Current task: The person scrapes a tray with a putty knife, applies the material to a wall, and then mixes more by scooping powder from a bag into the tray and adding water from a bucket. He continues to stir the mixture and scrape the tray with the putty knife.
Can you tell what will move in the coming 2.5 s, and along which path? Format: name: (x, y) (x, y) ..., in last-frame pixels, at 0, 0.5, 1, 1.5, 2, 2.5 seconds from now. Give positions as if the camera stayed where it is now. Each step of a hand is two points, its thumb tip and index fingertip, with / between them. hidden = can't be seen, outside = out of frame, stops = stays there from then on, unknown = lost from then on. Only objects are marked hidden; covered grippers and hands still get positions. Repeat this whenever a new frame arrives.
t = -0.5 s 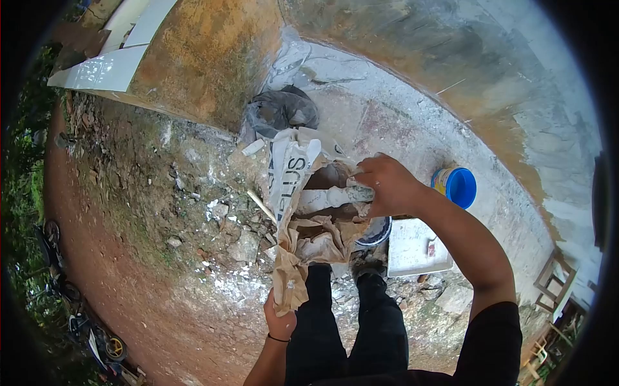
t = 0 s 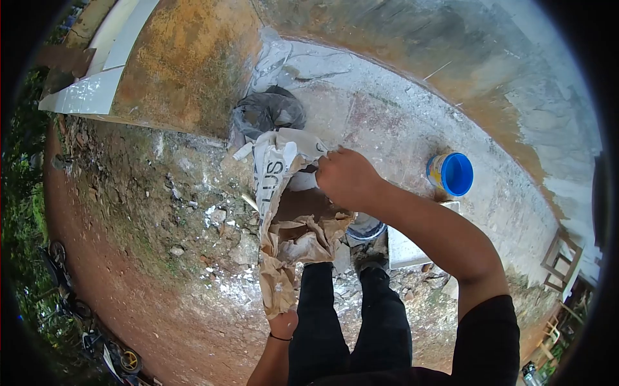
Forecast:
plaster-covered putty knife: (308, 179) (308, 190) (308, 200) (325, 195) (375, 207) (471, 250)
left hand: (286, 293)/(281, 280) (286, 291)/(280, 279) (236, 285)/(236, 276) (242, 288)/(239, 273) (329, 294)/(304, 262) (499, 249)/(501, 234)
right hand: (334, 187)/(330, 179) (314, 196)/(316, 195) (332, 211)/(322, 188) (363, 211)/(350, 175) (411, 227)/(410, 189) (472, 278)/(482, 260)

